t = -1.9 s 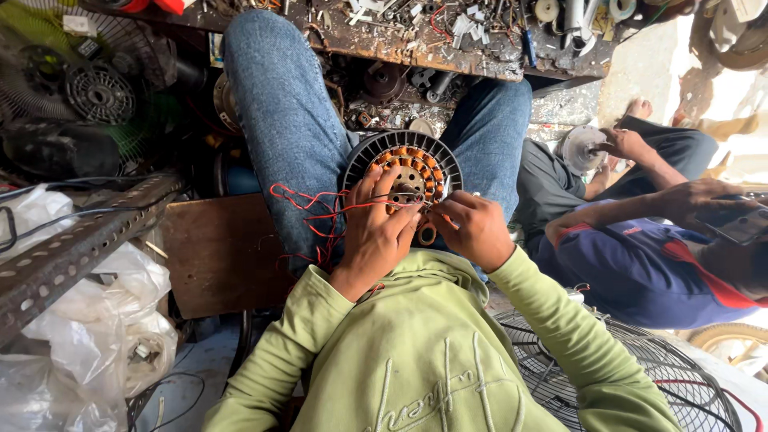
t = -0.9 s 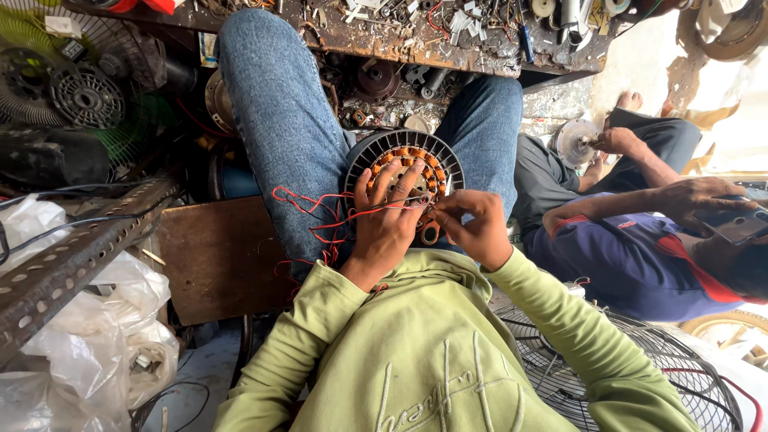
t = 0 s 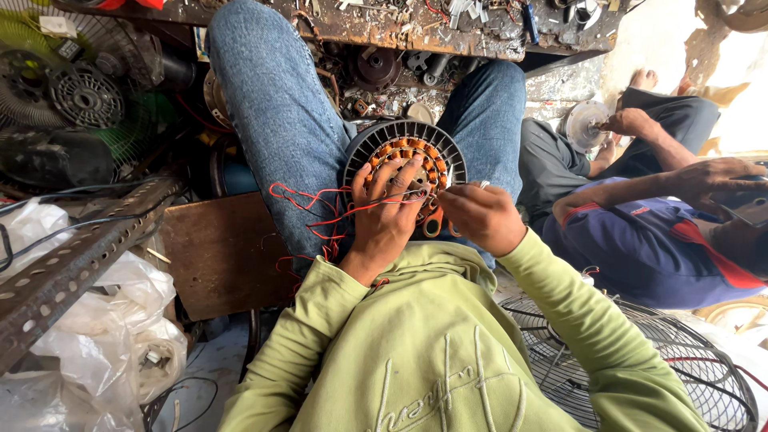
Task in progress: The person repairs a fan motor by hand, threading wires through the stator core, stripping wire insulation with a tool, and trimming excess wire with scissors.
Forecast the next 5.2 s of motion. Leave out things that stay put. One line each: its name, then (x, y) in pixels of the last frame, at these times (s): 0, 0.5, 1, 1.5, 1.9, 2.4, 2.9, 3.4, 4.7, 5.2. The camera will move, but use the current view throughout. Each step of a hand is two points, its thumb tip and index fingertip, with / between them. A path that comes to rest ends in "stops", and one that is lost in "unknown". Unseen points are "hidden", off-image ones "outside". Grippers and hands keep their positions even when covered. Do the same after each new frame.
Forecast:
right hand: (450, 202)/(447, 198) (440, 209)/(438, 200) (438, 203)/(437, 194) (438, 193)/(440, 191) (451, 182)/(450, 182) (435, 198)/(436, 188) (430, 198)/(433, 186) (434, 195)/(437, 189) (441, 201)/(443, 196) (431, 195)/(432, 186)

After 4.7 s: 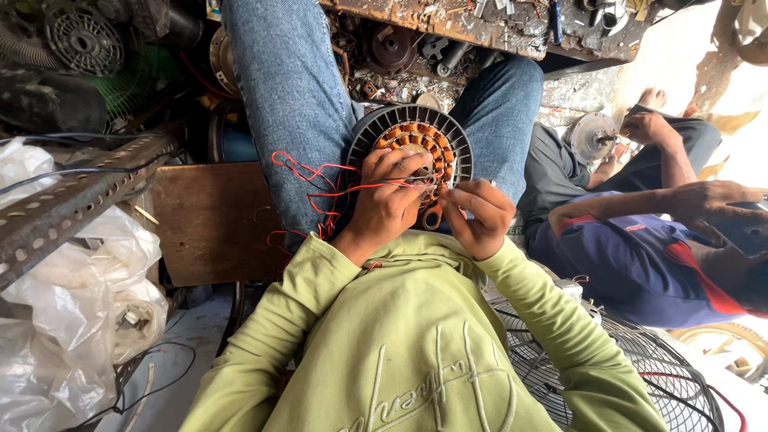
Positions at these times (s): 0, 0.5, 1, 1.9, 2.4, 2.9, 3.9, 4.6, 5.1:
right hand: (448, 195)/(450, 189) (437, 188)/(440, 179) (436, 189)/(438, 179) (435, 195)/(437, 186) (436, 193)/(439, 183) (428, 193)/(433, 183) (474, 160)/(490, 159) (445, 72)/(447, 67) outside

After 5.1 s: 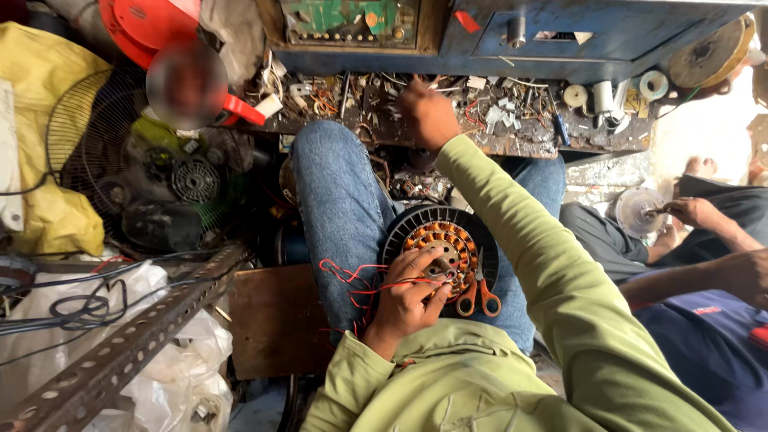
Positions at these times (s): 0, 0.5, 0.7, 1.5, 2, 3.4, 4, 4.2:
small white insulating sleeve: hidden (507, 255) (505, 281) (488, 269) (488, 270) (485, 270) (482, 271) (477, 273)
left hand: (446, 288)/(442, 280) (448, 297)/(446, 285) (464, 301)/(461, 275) (459, 275)/(456, 264) (457, 278)/(458, 266) (452, 277)/(454, 266) (455, 278)/(454, 271) (455, 278)/(454, 273)
right hand: (410, 114)/(404, 106) (499, 259)/(498, 254) (495, 284)/(494, 281) (482, 273)/(482, 269) (478, 276)/(479, 272) (474, 273)/(476, 271) (474, 278)/(474, 271) (471, 279)/(470, 273)

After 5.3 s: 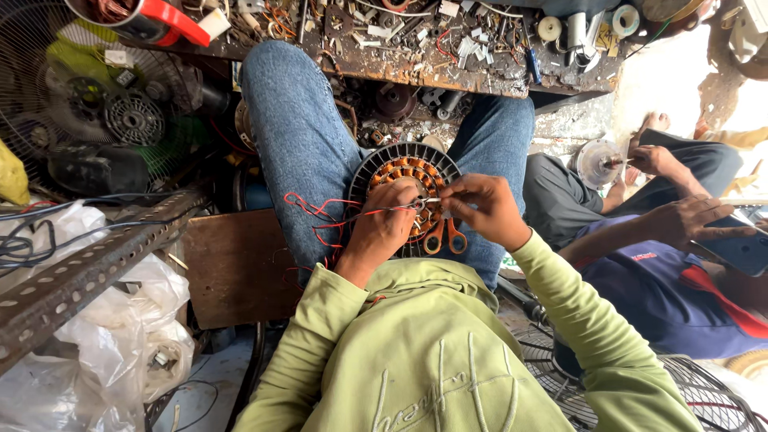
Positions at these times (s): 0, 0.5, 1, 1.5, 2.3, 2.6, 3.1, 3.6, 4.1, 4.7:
left hand: (416, 209)/(414, 189) (423, 225)/(427, 217) (422, 214)/(442, 188) (418, 216)/(437, 190) (411, 213)/(435, 190) (412, 214)/(433, 188) (406, 211)/(406, 207) (407, 211)/(406, 205) (404, 209)/(406, 201) (419, 213)/(421, 193)
right hand: (444, 207)/(443, 195) (444, 208)/(442, 196) (443, 210)/(447, 206) (441, 210)/(442, 206) (451, 214)/(447, 200) (456, 206)/(446, 200) (372, 39)/(373, 37) (376, 29)/(377, 21) (461, 184)/(458, 180) (447, 204)/(447, 203)

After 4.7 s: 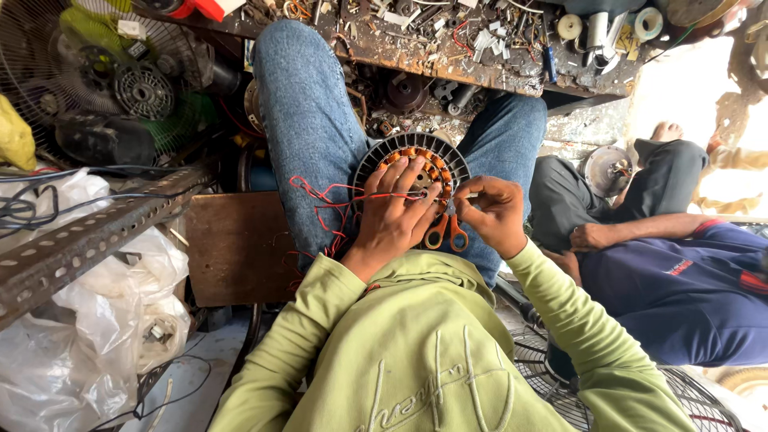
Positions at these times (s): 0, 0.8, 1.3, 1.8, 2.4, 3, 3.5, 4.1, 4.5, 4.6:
small white insulating sleeve: (468, 199) (456, 200) (454, 195) (452, 195) (449, 190) (440, 191) (437, 190) (437, 191) hidden hidden
left hand: (431, 207)/(436, 187) (430, 202)/(431, 190) (426, 200)/(417, 188) (422, 196)/(428, 174) (419, 196)/(426, 171) (419, 196)/(424, 179) (419, 197)/(425, 178) (437, 208)/(438, 200) stops
right hand: (459, 200)/(459, 199) (449, 202)/(450, 196) (446, 198)/(447, 194) (440, 199)/(441, 192) (439, 195)/(439, 191) (429, 196)/(430, 187) (450, 191)/(449, 187) (450, 196)/(450, 194) stops

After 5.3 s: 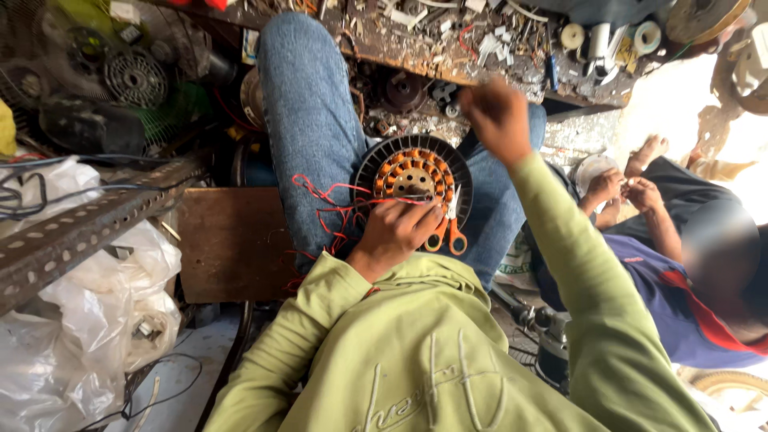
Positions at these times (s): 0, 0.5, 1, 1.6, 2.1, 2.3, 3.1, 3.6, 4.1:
left hand: (432, 220)/(436, 210) (424, 216)/(427, 206) (421, 214)/(424, 206) (417, 214)/(422, 208) (424, 213)/(424, 207) stops
right hand: (465, 102)/(469, 102) (421, 16)/(418, 15) (422, 27)/(415, 20) (475, 64)/(475, 62) (448, 219)/(447, 212) (451, 220)/(450, 213) (445, 220)/(447, 214) stops

